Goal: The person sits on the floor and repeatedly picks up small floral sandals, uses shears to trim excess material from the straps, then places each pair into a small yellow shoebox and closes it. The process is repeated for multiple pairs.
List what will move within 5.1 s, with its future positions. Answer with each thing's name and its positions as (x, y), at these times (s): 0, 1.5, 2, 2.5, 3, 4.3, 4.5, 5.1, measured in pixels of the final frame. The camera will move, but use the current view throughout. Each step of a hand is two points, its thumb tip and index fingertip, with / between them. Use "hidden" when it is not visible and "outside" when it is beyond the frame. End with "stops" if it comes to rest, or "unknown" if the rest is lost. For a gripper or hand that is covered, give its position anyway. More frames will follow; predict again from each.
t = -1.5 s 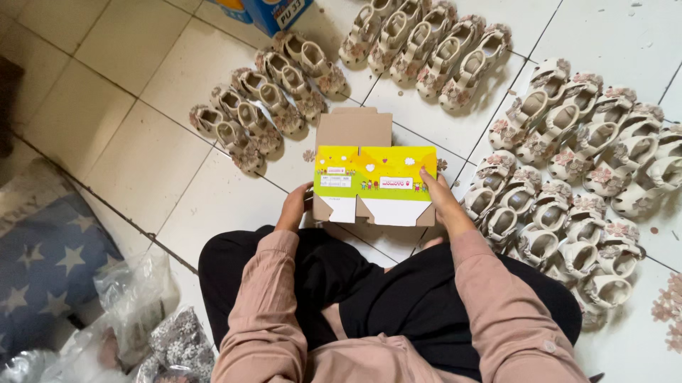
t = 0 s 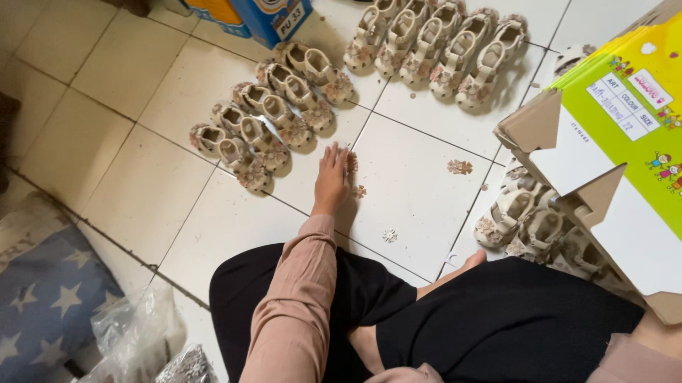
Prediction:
stack of flat yellow shoeboxes: (618, 149) (518, 147) (441, 156) (400, 158) stops
handful of flower cutouts: (357, 179) hidden hidden hidden (420, 200) outside outside outside
left hand: (346, 164)/(349, 145) (400, 210)/(406, 190) (348, 184)/(343, 183) (318, 172)/(315, 175) (419, 188)/(416, 178) (533, 201)/(574, 195) (629, 268)/(672, 278) (622, 272)/(670, 296)
right hand: outside (582, 187)/(607, 178) (501, 168)/(511, 167) (455, 167)/(448, 167) (435, 178)/(413, 181) outside outside outside

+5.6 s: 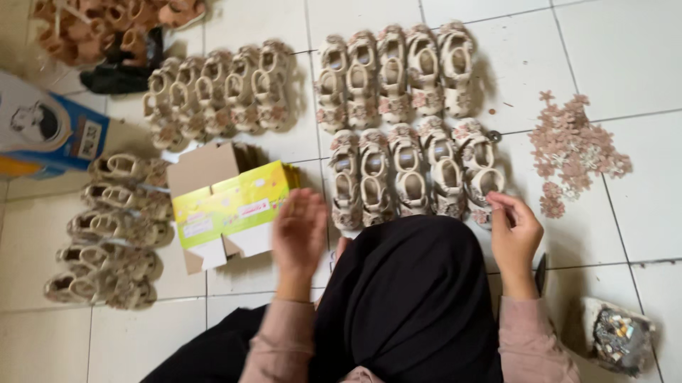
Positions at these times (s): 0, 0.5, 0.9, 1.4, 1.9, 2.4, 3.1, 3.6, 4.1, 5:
stack of flat yellow shoeboxes: (229, 207) (249, 199) (259, 197) (270, 224) (257, 234) (254, 230) (257, 225) (249, 228) (237, 222) (233, 237)
left hand: (282, 209)/(295, 194) (195, 244)/(188, 232) (216, 234)/(213, 227) (235, 257)/(227, 256) (221, 251)/(230, 246) (247, 279)/(234, 253) (225, 249)/(232, 264) (219, 268)/(220, 262) (227, 251)/(242, 246) (223, 255)/(242, 251)
right hand: (493, 199)/(491, 191) (293, 179)/(300, 150) (304, 183)/(308, 170) (309, 195)/(315, 183) (302, 200)/(304, 185) (325, 217)/(305, 165) (313, 195)/(333, 200) (325, 193)/(334, 192) (291, 186)/(306, 174) (278, 201)/(281, 172)

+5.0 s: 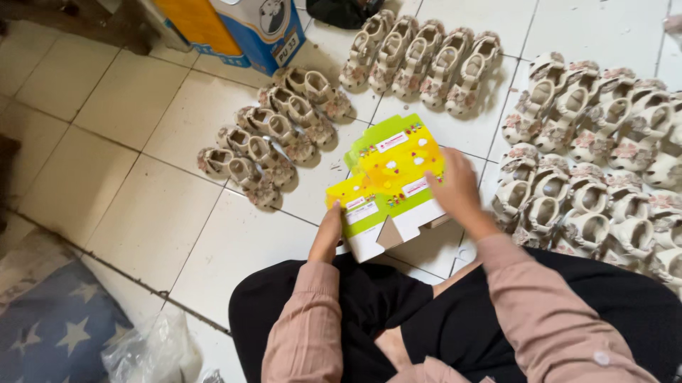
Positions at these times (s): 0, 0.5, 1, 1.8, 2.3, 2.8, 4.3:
stack of flat yellow shoeboxes: (392, 189) (398, 193) (409, 151) stops
yellow shoebox: (389, 183) (388, 189) (382, 192) (358, 176) (380, 162) (383, 175) (434, 203)
left hand: (335, 201)/(345, 207) (321, 201)/(332, 204) (317, 212)/(312, 201) (304, 192)/(293, 176) (352, 221)/(313, 178) (353, 198)/(319, 180) (398, 233)/(408, 196)
right hand: (422, 179)/(437, 154) (439, 187)/(442, 190) (431, 211)/(437, 197) (403, 189)/(408, 176) (412, 213)/(425, 162) (418, 216)/(422, 178) (430, 236)/(408, 252)

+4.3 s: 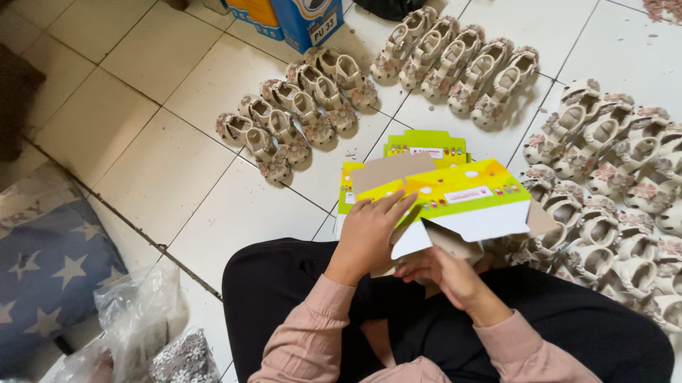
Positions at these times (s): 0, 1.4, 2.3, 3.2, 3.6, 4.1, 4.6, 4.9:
yellow shoebox: (442, 207) (410, 195) (411, 201) (415, 198) (409, 196) (391, 197) stops
left hand: (402, 230)/(419, 196) (392, 193)/(368, 160) (389, 196)/(373, 163) (389, 203)/(371, 158) (376, 199)/(366, 160) (359, 197)/(351, 160) (353, 198)/(344, 160) (350, 199)/(344, 162)
right hand: (432, 240)/(406, 251) (452, 177)/(439, 158) (425, 201)/(447, 177) (400, 195)/(403, 195) (499, 207)/(498, 203) (612, 203)/(606, 203) (603, 197)/(596, 197) (573, 170)/(575, 164)

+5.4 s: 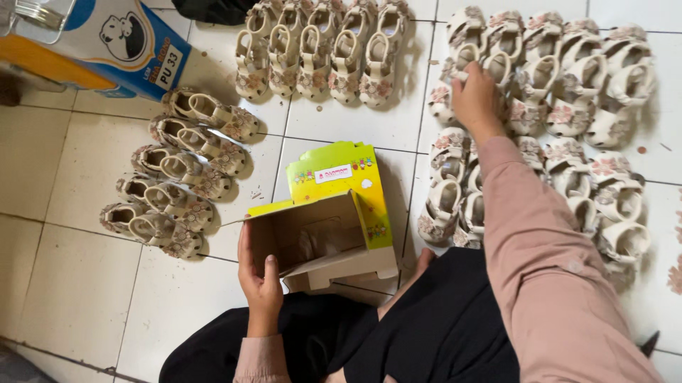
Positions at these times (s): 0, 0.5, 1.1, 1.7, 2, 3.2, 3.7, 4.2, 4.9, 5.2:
yellow shoebox: (311, 236) (312, 235) (312, 228) (316, 223) (321, 222) (310, 230) stops
cream floral sandal: (467, 30) (497, 39) (409, 171) (410, 161) (414, 152) (279, 264) (280, 261) (283, 273) (279, 258) (279, 259)
cream floral sandal: (453, 83) (453, 57) (480, 164) (469, 151) (453, 147) (323, 235) (324, 229) (353, 269) (363, 308) (363, 308)
left hand: (270, 257)/(248, 221) (270, 255)/(250, 219) (294, 269)/(287, 251) (303, 255)/(303, 240) (307, 254)/(307, 239) (238, 269)/(276, 223) (240, 266)/(277, 224) (239, 280)/(279, 229) (235, 265)/(282, 225) (234, 264)/(284, 227)
right hand: (451, 82)/(464, 72) (460, 71)/(468, 64) (507, 158)/(509, 153) (425, 181)/(432, 168) (420, 181)/(423, 172) (356, 308)/(355, 312) (377, 288)/(375, 287) (390, 305)/(402, 293) (570, 293)/(573, 279) unknown

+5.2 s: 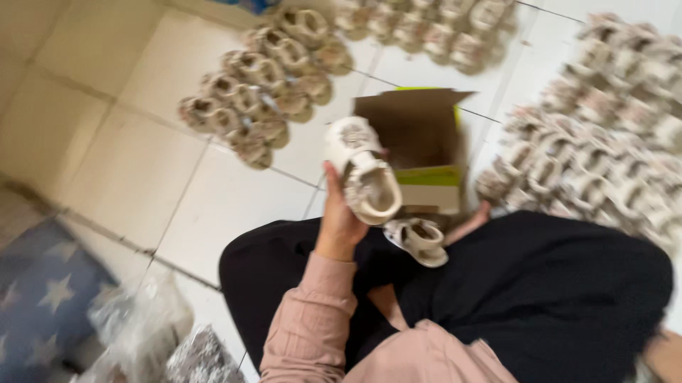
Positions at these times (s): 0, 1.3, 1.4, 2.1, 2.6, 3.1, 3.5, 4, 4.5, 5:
cream floral sandal: (362, 170) (612, 313) (605, 288) (351, 179) (350, 179) (353, 182) (347, 183) (347, 184) (376, 186) (402, 186)
large black shears: hidden (628, 350) (641, 344) (437, 217) (420, 224) (425, 227) (423, 224) (423, 226) (446, 213) (487, 188)
left hand: (323, 163)/(369, 146) (584, 266)/(622, 297) (571, 244)/(617, 267) (352, 211)/(334, 146) (368, 201)/(318, 147) (370, 203)/(323, 148) (368, 203)/(315, 150) (367, 201)/(316, 149) (374, 208)/(335, 147) (386, 203)/(372, 155)

